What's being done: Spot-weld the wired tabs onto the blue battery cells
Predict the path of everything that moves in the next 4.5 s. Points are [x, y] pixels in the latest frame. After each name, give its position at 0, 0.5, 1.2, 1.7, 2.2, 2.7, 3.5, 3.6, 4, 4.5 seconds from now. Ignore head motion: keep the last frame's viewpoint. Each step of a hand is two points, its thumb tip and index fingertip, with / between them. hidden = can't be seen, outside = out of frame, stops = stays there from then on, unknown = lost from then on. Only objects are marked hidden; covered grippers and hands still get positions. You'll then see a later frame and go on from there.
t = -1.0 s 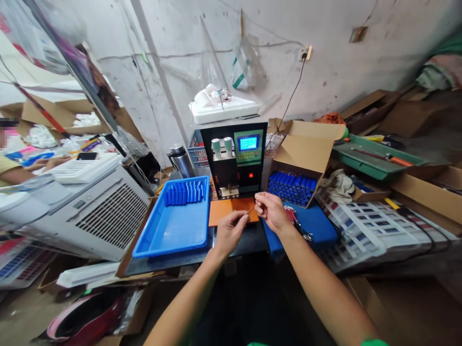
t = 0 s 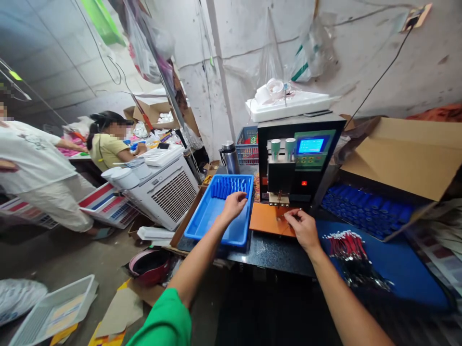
blue battery cell: hidden [244, 186] [275, 206] [275, 207] [275, 208] [274, 207] [275, 208] [275, 207] [281, 211] [279, 210]
red and black tabbed wire: [282, 219] [286, 218] [285, 215] [285, 208] [282, 207] [281, 205] [283, 210] [284, 210] [287, 211] [282, 217]
left hand: [250, 201]/[251, 197] [245, 193]/[249, 186] [282, 212]/[279, 210] [282, 212]/[281, 207] [282, 211]/[281, 206] [282, 211]/[282, 206] [282, 211]/[281, 206] [282, 211]/[279, 205] [273, 224]/[272, 223] [279, 218]/[276, 222]
right hand: [283, 214]/[286, 218] [286, 209]/[288, 214] [292, 207]/[292, 211] [289, 203]/[288, 206] [284, 203]/[283, 207] [283, 203]/[282, 207] [284, 209]/[285, 213] [284, 208]/[286, 214] [285, 207]/[288, 214] [282, 217]/[281, 217]

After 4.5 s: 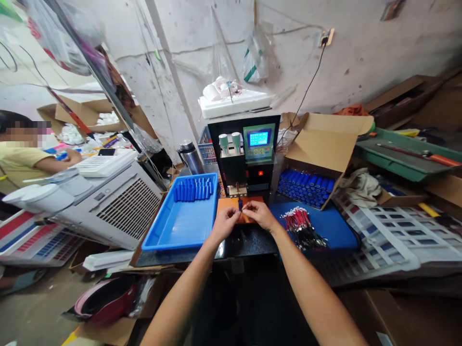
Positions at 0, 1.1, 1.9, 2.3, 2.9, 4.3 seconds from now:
red and black tabbed wire: [243, 211] [247, 202] [247, 208] [249, 207] [247, 207] [244, 203]
left hand: [241, 213]/[239, 217] [240, 206]/[234, 201] [246, 205]/[242, 208] [246, 206]/[245, 205] [245, 207]/[245, 201] [244, 209]/[244, 201]
right hand: [243, 211]/[243, 211] [250, 199]/[251, 202] [251, 200]/[252, 203] [252, 199]/[254, 203] [250, 197]/[252, 202] [243, 200]/[245, 203]

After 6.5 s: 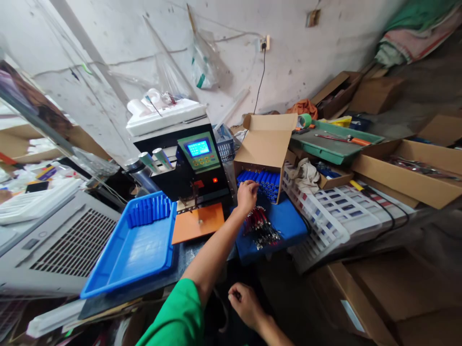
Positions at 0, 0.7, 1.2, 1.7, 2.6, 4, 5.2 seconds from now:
blue battery cell: hidden hidden hidden hidden hidden [177, 228] [195, 222]
red and black tabbed wire: hidden hidden hidden [230, 225] [195, 250] [207, 227] [200, 220]
left hand: [256, 187]/[260, 185] [184, 247]/[188, 242] [178, 255]/[183, 250] [204, 250]/[206, 243] [194, 248]/[198, 251] [181, 229]/[178, 220] [201, 224]/[202, 219]
right hand: [233, 295]/[229, 298] [243, 229]/[242, 232] [248, 223]/[248, 225] [227, 217]/[231, 220] [192, 248]/[199, 248] [206, 221]/[210, 223] [198, 216]/[202, 219]

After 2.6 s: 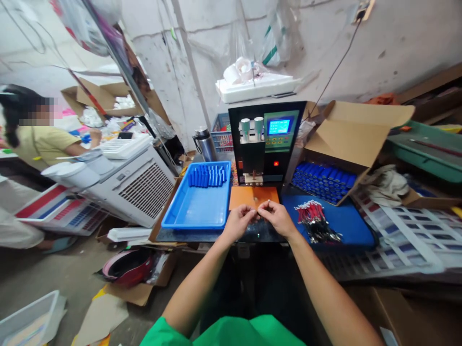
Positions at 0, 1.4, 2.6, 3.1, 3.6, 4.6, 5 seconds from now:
blue battery cell: hidden [236, 190] [250, 190] [250, 191] [250, 191] [254, 192] [254, 192]
red and black tabbed wire: [257, 212] [264, 197] [258, 188] [257, 188] [256, 188] [259, 193] [257, 197]
left hand: [259, 210]/[256, 214] [241, 191]/[237, 183] [257, 193]/[256, 189] [256, 193]/[256, 188] [256, 193]/[256, 189] [246, 204]/[246, 201] [252, 202]/[253, 204]
right hand: [257, 209]/[259, 211] [266, 191]/[267, 194] [259, 185]/[259, 188] [257, 185]/[257, 188] [257, 186]/[257, 188] [260, 190]/[263, 196] [259, 195]/[260, 197]

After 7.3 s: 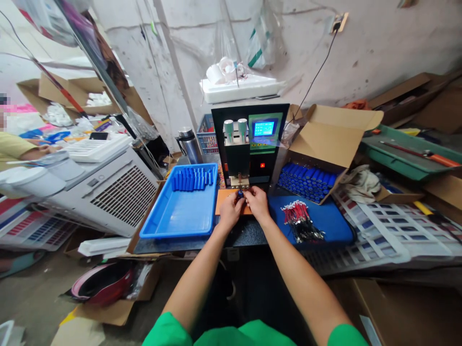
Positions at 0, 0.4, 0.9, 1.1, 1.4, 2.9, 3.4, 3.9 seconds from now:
blue battery cell: [240, 195] [240, 195] [240, 194] [239, 194] [240, 194] [305, 165] hidden hidden
left hand: [242, 198]/[243, 193] [242, 198]/[243, 193] [242, 197]/[242, 192] [242, 198]/[242, 192] [242, 198]/[242, 193] [247, 199]/[247, 198] [251, 217]/[249, 214] [249, 215]/[249, 213]

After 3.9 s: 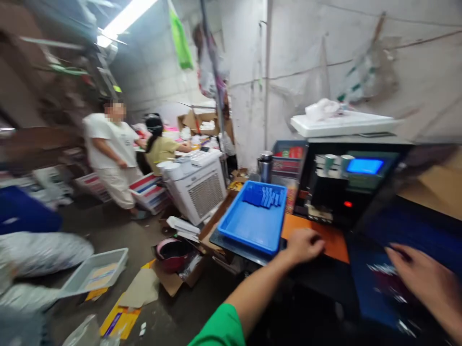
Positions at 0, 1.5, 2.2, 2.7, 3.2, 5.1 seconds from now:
red and black tabbed wire: hidden [375, 254] [364, 235] [335, 230] [315, 225] [325, 220]
left hand: [321, 242]/[320, 239] [322, 226]/[320, 224] [344, 234]/[343, 231] [332, 233]/[330, 235] [307, 223]/[307, 225] [316, 221]/[315, 214]
right hand: [384, 245]/[384, 246] [378, 238]/[373, 240] [378, 226]/[378, 229] [346, 222]/[341, 222] [321, 224]/[321, 228] [328, 213]/[326, 216]

